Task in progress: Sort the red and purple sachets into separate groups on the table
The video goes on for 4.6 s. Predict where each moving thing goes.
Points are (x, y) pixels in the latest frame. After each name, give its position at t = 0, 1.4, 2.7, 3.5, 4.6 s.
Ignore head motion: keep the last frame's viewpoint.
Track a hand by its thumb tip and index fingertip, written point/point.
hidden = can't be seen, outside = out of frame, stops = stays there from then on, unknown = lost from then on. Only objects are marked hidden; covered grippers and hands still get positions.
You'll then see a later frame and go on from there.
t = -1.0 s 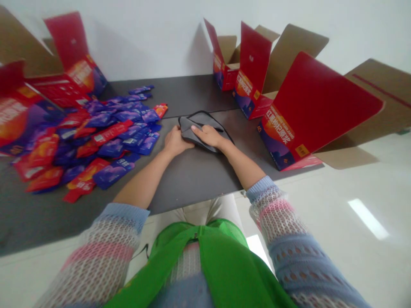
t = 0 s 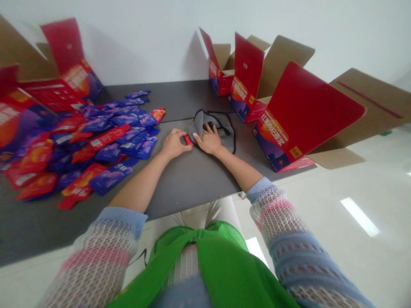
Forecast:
grey and maroon cloth: (214, 129) (203, 133) (203, 129) (203, 133) (205, 132)
right hand: (191, 134)/(197, 131) (184, 147)/(184, 137) (185, 135)/(186, 130) (197, 127)/(198, 142) (193, 135)/(192, 132)

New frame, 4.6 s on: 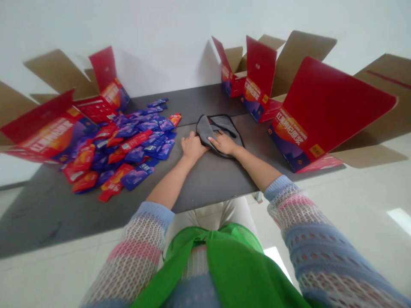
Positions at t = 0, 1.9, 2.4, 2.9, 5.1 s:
grey and maroon cloth: (219, 134) hidden (208, 141) (218, 133) (207, 142)
red sachet: hidden (208, 135) (202, 137) (197, 139) hidden
left hand: (210, 144)/(203, 139) (195, 129)/(196, 138) (194, 127)/(199, 130) (196, 132)/(198, 133) unknown

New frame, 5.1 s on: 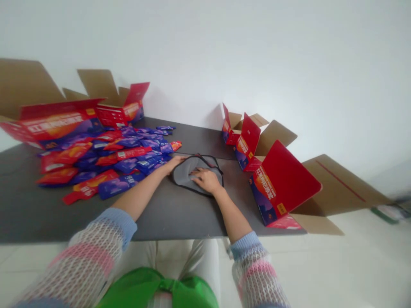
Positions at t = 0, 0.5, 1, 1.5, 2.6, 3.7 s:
grey and maroon cloth: (196, 174) (206, 171) (191, 175) (208, 174) (195, 173) (206, 172)
right hand: (192, 178)/(189, 175) (190, 174)/(195, 164) (178, 182)/(177, 174) (199, 172)/(203, 167) (174, 180)/(183, 165) (193, 181)/(200, 167)

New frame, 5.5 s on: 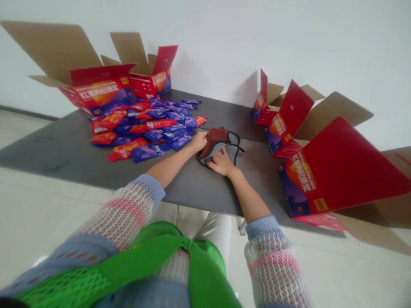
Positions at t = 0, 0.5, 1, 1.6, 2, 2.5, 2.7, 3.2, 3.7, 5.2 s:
grey and maroon cloth: (218, 148) (216, 153) (220, 158) (229, 169) (232, 171) (235, 171) (235, 172) (235, 171) (233, 175) (234, 167)
red sachet: hidden hidden hidden (167, 111) (162, 124) (157, 125) stops
right hand: (207, 163)/(208, 158) (209, 166)/(210, 164) (211, 176)/(210, 167) (211, 190)/(216, 169) (209, 187)/(220, 176) (210, 188)/(220, 181) (210, 189)/(220, 181) (207, 190)/(214, 185) (207, 189)/(214, 181) (207, 191)/(216, 174)

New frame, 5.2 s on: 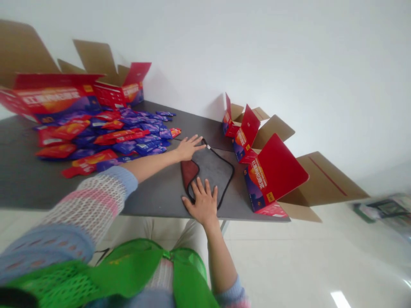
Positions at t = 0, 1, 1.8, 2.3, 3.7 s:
grey and maroon cloth: (207, 174) (203, 172) (188, 181) (182, 181) (190, 173)
left hand: (191, 154)/(201, 147) (172, 170)/(186, 166) (151, 194)/(155, 194) (154, 175)/(152, 174) (174, 168)/(179, 163)
right hand: (183, 198)/(191, 181) (181, 201)/(191, 182) (203, 218)/(196, 211) (217, 188)/(214, 184) (212, 175)/(218, 177)

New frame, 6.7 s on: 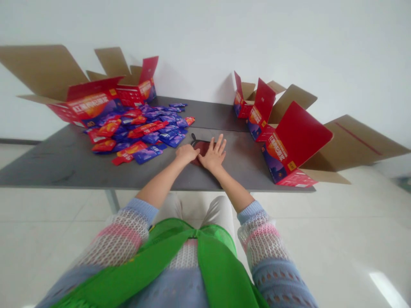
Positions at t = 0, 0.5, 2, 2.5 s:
grey and maroon cloth: (202, 151) (209, 152) (240, 116) (240, 123)
left hand: (202, 149)/(195, 147) (205, 148)/(200, 147) (238, 113)/(239, 113) (236, 119)/(233, 120)
right hand: (199, 152)/(214, 138) (211, 151)/(226, 149) (235, 139)/(242, 132) (230, 142)/(234, 133)

